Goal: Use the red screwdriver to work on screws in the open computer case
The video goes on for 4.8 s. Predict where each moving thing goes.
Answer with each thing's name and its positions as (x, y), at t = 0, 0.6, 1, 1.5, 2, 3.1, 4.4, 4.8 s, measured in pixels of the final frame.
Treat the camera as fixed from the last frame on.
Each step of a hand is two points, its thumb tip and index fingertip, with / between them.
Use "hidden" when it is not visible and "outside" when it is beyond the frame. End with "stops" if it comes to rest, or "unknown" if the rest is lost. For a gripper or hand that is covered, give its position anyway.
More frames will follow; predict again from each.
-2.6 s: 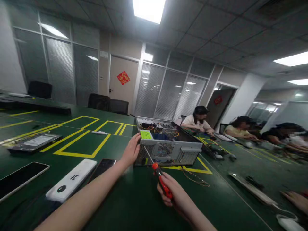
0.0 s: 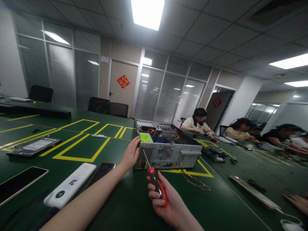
red and black screwdriver: (154, 177) (155, 177) (153, 177) (150, 178) (151, 177) (153, 177) (154, 176) (168, 190)
right hand: (157, 172)/(151, 179) (155, 174)/(155, 181) (156, 173)/(148, 178) (152, 176)/(144, 181) (155, 174)/(147, 179) (155, 172)/(151, 179) (157, 171)/(152, 176) (167, 184)/(165, 195)

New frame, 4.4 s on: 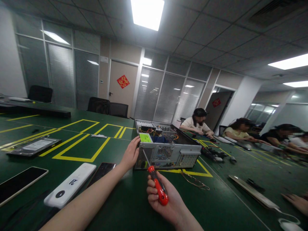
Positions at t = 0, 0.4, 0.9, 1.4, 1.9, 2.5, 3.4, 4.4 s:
red and black screwdriver: (154, 176) (167, 190) (167, 191) (164, 191) (160, 192) stops
right hand: (156, 171)/(151, 176) (167, 184)/(165, 194) (166, 185)/(165, 196) (162, 188)/(162, 194) (160, 189)/(156, 193) (161, 189)/(157, 194) stops

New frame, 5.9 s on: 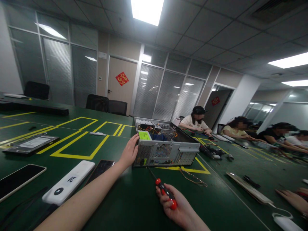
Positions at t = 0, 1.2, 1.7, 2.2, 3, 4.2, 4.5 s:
red and black screwdriver: (161, 187) (165, 170) (165, 169) (158, 171) (159, 172) (154, 183) (146, 189)
right hand: (163, 183)/(160, 186) (173, 176)/(162, 168) (172, 169)/(163, 176) (169, 191)/(155, 171) (169, 185)/(157, 172) (161, 196)/(155, 195) (149, 202)/(147, 199)

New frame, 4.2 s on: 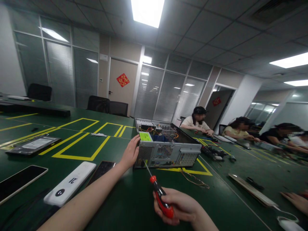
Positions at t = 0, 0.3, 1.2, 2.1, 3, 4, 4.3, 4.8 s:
red and black screwdriver: (155, 185) (147, 191) (145, 192) (143, 191) (140, 191) (139, 191) (144, 190) (143, 191)
right hand: (162, 197)/(156, 197) (150, 203)/(148, 201) (145, 205)/(144, 201) (143, 202)/(140, 199) (148, 206)/(138, 194) (144, 203)/(137, 197) (146, 196)/(144, 199) (145, 196)/(143, 201)

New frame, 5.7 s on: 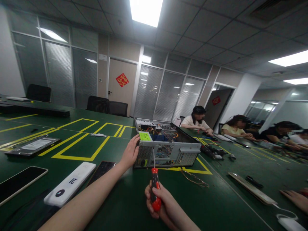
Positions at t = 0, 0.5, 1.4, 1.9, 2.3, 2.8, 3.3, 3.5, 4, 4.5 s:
red and black screwdriver: (155, 178) (156, 176) (166, 173) stops
right hand: (153, 186)/(152, 187) (154, 184)/(153, 185) (171, 170)/(164, 176) (169, 171)/(165, 178) (167, 172)/(160, 177) (167, 172)/(161, 177) (168, 172)/(162, 176) (167, 173)/(166, 179) (169, 171)/(164, 176) (168, 172)/(164, 175)

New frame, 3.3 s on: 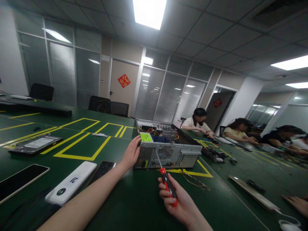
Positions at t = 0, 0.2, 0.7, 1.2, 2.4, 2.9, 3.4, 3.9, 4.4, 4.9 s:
red and black screwdriver: (165, 176) (166, 176) (166, 176) (166, 176) (147, 194) stops
right hand: (168, 174)/(162, 178) (168, 175)/(167, 181) (169, 173)/(165, 177) (168, 173)/(164, 177) (150, 187)/(144, 195) (149, 187)/(143, 196) (148, 185)/(145, 194) (149, 185)/(141, 194) (148, 189)/(142, 198) (147, 191)/(143, 199)

